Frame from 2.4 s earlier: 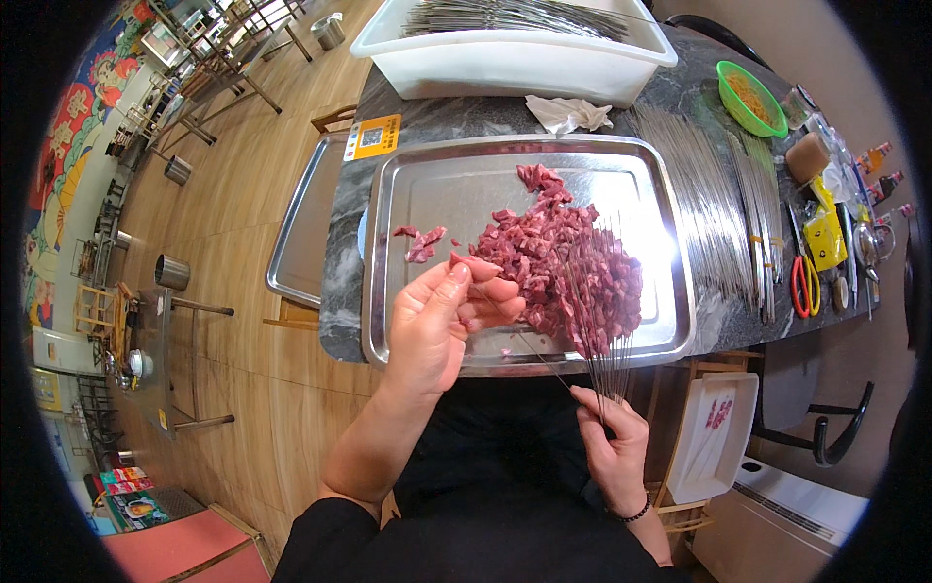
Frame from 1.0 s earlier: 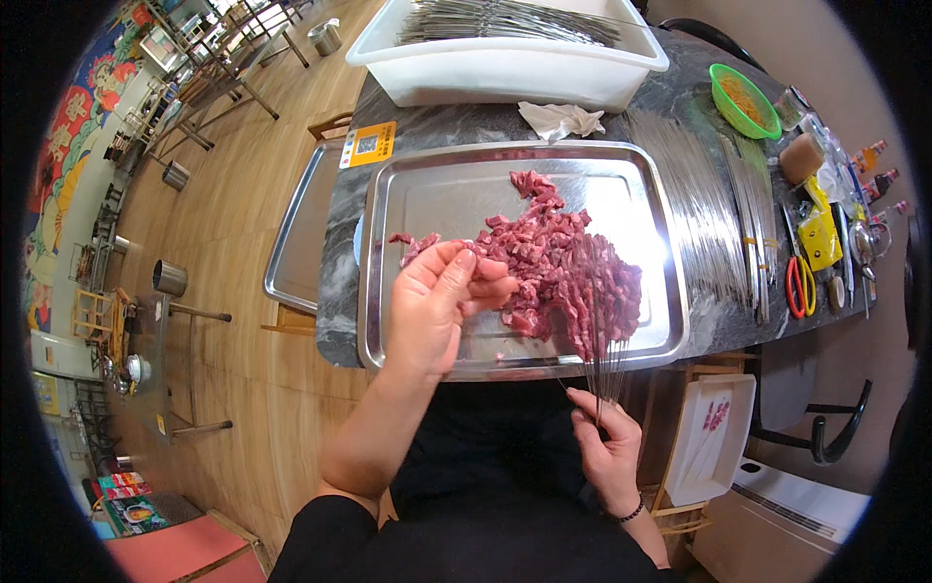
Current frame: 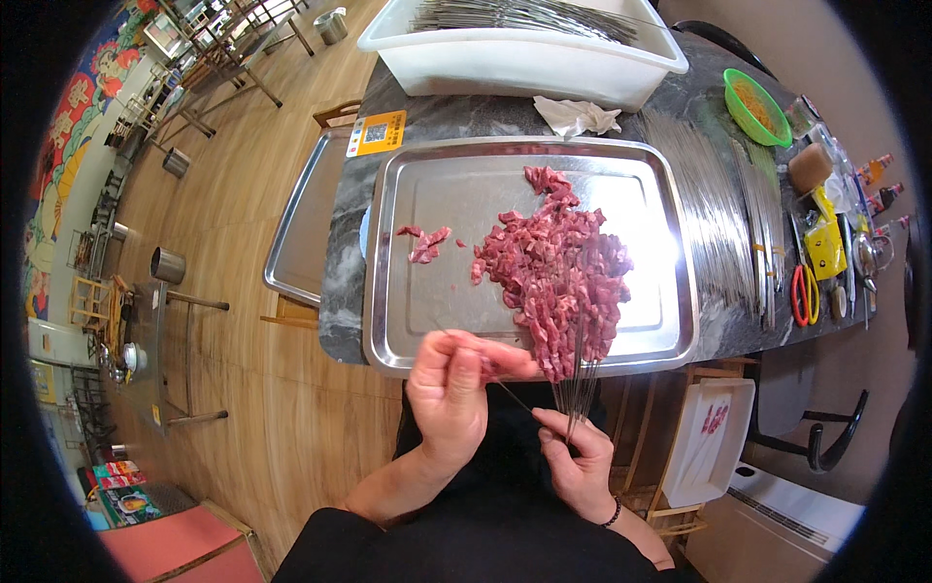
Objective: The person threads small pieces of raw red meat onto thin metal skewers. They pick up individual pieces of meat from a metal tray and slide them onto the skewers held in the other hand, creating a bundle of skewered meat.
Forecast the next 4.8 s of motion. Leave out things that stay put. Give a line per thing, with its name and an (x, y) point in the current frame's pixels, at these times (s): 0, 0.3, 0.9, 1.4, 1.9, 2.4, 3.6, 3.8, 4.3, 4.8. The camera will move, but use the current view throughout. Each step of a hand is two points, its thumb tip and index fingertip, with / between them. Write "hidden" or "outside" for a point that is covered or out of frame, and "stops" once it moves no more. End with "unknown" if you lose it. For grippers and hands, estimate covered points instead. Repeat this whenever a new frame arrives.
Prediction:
bundle of metal skewers with meat: (580, 332) (639, 322) (603, 314) (600, 320) (641, 328) (614, 318) (608, 312) (627, 307) (633, 310) (601, 307)
strip of raw red meat: (482, 366) (569, 321) (523, 339) (529, 360) (568, 348) (540, 345) hidden hidden hidden hidden
small piece of raw red meat: hidden (487, 271) (478, 273) (477, 310) (549, 323) hidden hidden hidden hidden hidden
pale fatty piece of meat: hidden hidden hidden hidden hidden hidden hidden hidden (486, 212) (472, 261)
left hand: (468, 347)/(476, 328) (498, 277)/(492, 266) (463, 265)/(474, 268) (470, 295)/(480, 308) (508, 281)/(515, 263) (477, 263)/(488, 267) (516, 348)/(535, 336) (513, 292)/(525, 286) (477, 213)/(489, 221) (456, 255)/(484, 260)
right hand: (548, 435)/(541, 411) (588, 413)/(588, 391) (577, 424)/(571, 396) (598, 430)/(585, 403) (621, 431)/(613, 405) (599, 426)/(592, 397) (580, 421)/(578, 404) (588, 416)/(584, 405) (599, 418)/(599, 387) (577, 416)/(574, 384)

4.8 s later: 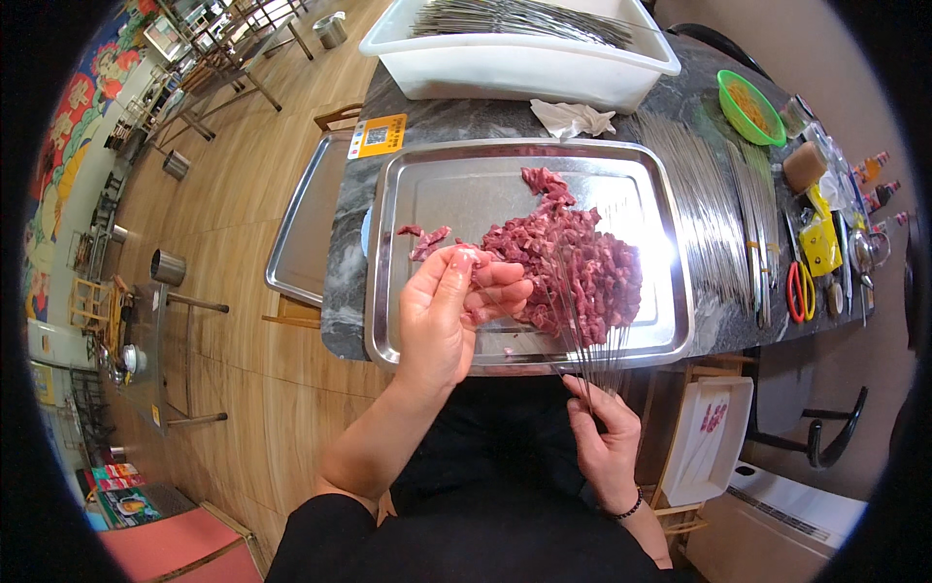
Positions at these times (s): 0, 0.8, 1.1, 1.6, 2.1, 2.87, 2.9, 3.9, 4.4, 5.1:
bundle of metal skewers with meat: (596, 303) (600, 333) (585, 334) (639, 326) (609, 329) (611, 325) (612, 325) (619, 328) (867, 244) (638, 297)
pale fatty piece of meat: (469, 258) (463, 314) (456, 330) (569, 351) (545, 371) (539, 367) (541, 369) (541, 368) (554, 358) (572, 342)
marbled piece of raw meat: hidden hidden hidden hidden (466, 269) (474, 279) (475, 277) (518, 314) (536, 319) (553, 325)
left hand: (453, 252)/(480, 257) (440, 311)/(488, 302) (424, 317)/(464, 313) (496, 314)/(495, 300) (460, 272)/(470, 271) (479, 290)/(498, 288) (473, 283)/(494, 281) (507, 312)/(544, 316) (579, 234)/(573, 220) (496, 243)/(510, 243)
right hand: (574, 410)/(570, 379) (555, 433)/(553, 410) (548, 428)/(543, 407) (583, 414)/(582, 390) (578, 422)/(573, 398) (571, 423)/(570, 399) (572, 423)/(571, 399) (570, 424)/(568, 399) (773, 302)/(786, 271) (609, 402)/(606, 375)

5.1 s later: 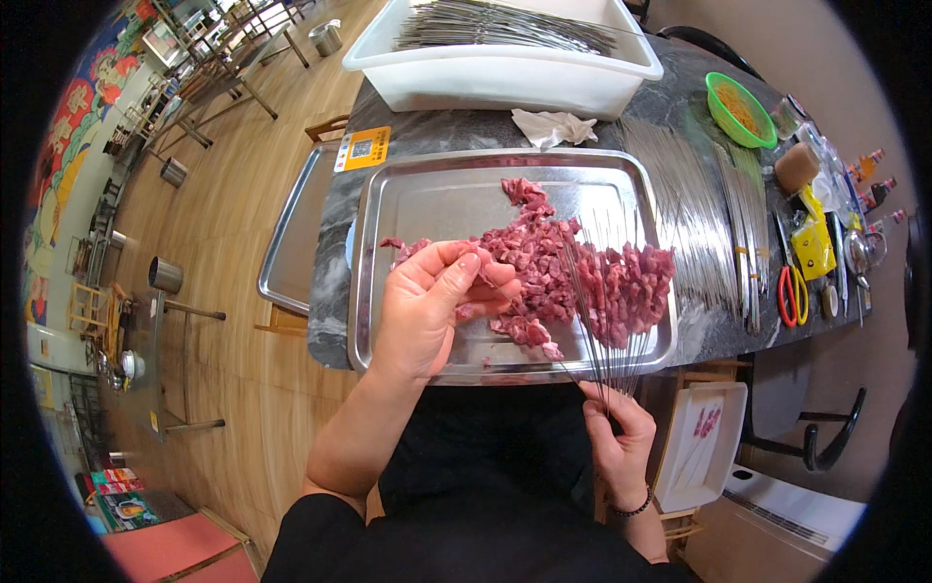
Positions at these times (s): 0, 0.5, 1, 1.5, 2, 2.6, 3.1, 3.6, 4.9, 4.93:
bundle of metal skewers with meat: (619, 306) (599, 311) (679, 282) (603, 298) (644, 289) (669, 282) (680, 312) (622, 325) (579, 334) (582, 332)
pale fatty piece of meat: (552, 351) (532, 359) hidden hidden hidden hidden hidden hidden hidden hidden
small piece of raw red meat: (479, 258) (477, 283) hidden hidden hidden hidden hidden hidden hidden hidden
small piece of raw red meat: hidden hidden hidden hidden hidden hidden hidden (501, 255) (467, 356) (476, 360)
left hand: (468, 256)/(483, 255) (468, 285)/(481, 279) (487, 287)/(496, 256) (498, 247)/(537, 253) (503, 290)/(519, 284) (541, 326)/(564, 300) (558, 263)/(550, 248) (495, 254)/(516, 257) (447, 339)/(473, 332) (464, 343)/(491, 337)
right hand: (589, 411)/(586, 383) (562, 412)/(561, 387) (605, 380)/(609, 356) (558, 403)/(559, 373) (592, 399)/(590, 383) (608, 378)/(611, 353) (617, 405)/(623, 379) (591, 423)/(589, 398) (545, 437)/(543, 413) (545, 436)/(542, 411)

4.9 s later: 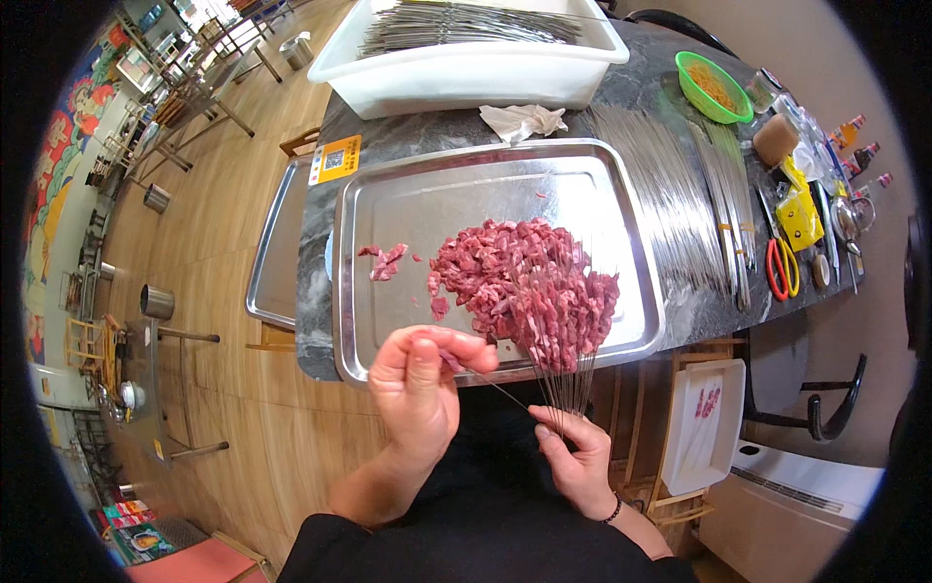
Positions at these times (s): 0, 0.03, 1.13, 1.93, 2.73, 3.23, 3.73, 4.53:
bundle of metal skewers with meat: (565, 326) (568, 324) (595, 327) (589, 322) (598, 321) (577, 306) (559, 315) (584, 312)
small piece of raw red meat: (449, 359) (458, 362) (522, 362) (513, 368) (526, 365) (503, 357) hidden hidden
small piece of raw red meat: hidden hidden (454, 277) (497, 354) (506, 347) (483, 341) hidden hidden
left hand: (426, 343)/(453, 333) (444, 346)/(471, 337) (443, 276)/(464, 281) (490, 338)/(510, 349) (443, 285)/(474, 288) (416, 288)/(445, 279) (448, 301)/(485, 310) (496, 345)/(509, 332)
right hand: (540, 432)/(535, 408) (539, 431)/(535, 407) (566, 427)/(563, 404) (551, 425)/(549, 402) (567, 424)/(563, 400) (545, 417)/(542, 393) (532, 425)/(530, 395) (563, 419)/(561, 401)

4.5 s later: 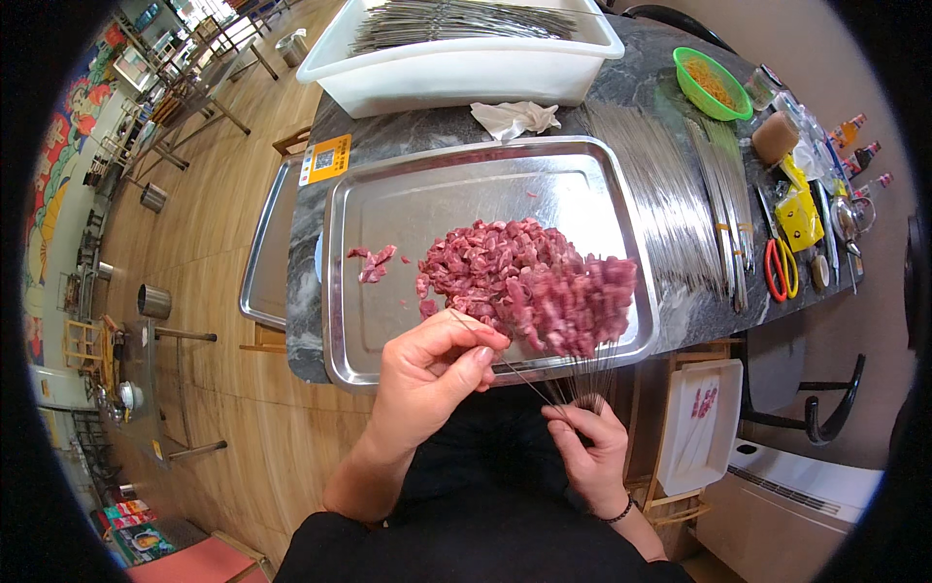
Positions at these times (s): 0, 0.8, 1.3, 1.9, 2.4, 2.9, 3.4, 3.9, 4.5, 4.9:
bundle of metal skewers with meat: (577, 315) (605, 319) (591, 318) (586, 323) (647, 304) (597, 306) (578, 310) (648, 305) (599, 306) (586, 302)
small piece of raw red meat: hidden (456, 267) (446, 287) (443, 322) (561, 310) (502, 333) (488, 347) (567, 318) (517, 346) hidden
small piece of raw red meat: hidden hidden hidden hidden hidden (452, 264) (441, 292) hidden hidden hidden
small piece of raw red meat: hidden hidden hidden hidden hidden hidden hidden hidden (453, 263) (486, 307)
left hand: (484, 351)/(497, 338) (448, 263)/(469, 258) (431, 290)/(442, 283) (416, 300)/(452, 299) (502, 255)/(496, 241) (442, 267)/(457, 264) (430, 300)/(444, 292) (506, 247)/(507, 224) (442, 262)/(458, 263) (471, 295)/(496, 299)
right hand: (554, 423)/(552, 405) (574, 422)/(571, 396) (556, 420)/(552, 396) (543, 428)/(542, 406) (581, 405)/(583, 383) (559, 412)/(555, 389) (539, 421)/(535, 398) (578, 404)/(579, 380) (560, 411)/(556, 390) (543, 412)/(540, 389)

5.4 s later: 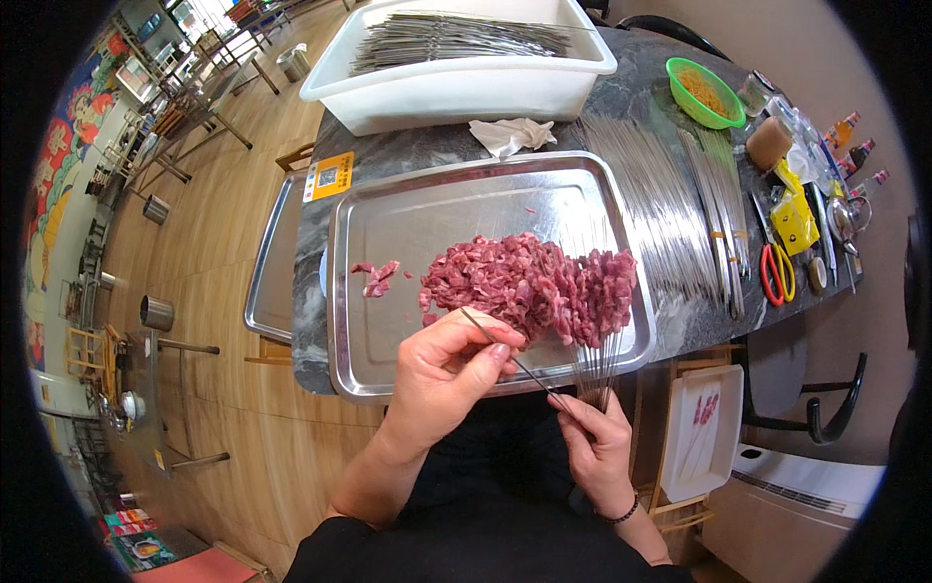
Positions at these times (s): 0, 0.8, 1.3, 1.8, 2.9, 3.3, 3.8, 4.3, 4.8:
bundle of metal skewers with meat: (596, 309) (615, 316) (602, 326) (593, 333) (554, 325) (543, 351) (591, 332) stops
small chunk of raw red meat: hidden hidden hidden (454, 289) (426, 328) (419, 394) (508, 357) (506, 365) (513, 363)
left hand: (497, 347)/(512, 336) (475, 292)/(475, 282) (459, 363)/(468, 360) (449, 293)/(460, 291) (416, 317)/(432, 317) (406, 382)/(415, 379) (420, 293)/(413, 285) (376, 293)/(377, 284) (433, 271)/(428, 262)
right hand: (562, 418)/(557, 396) (576, 418)/(573, 404) (556, 435)/(553, 428) (565, 434)/(562, 413) (547, 431)/(541, 407) (539, 451)/(529, 430) (555, 436)/(551, 412) stops

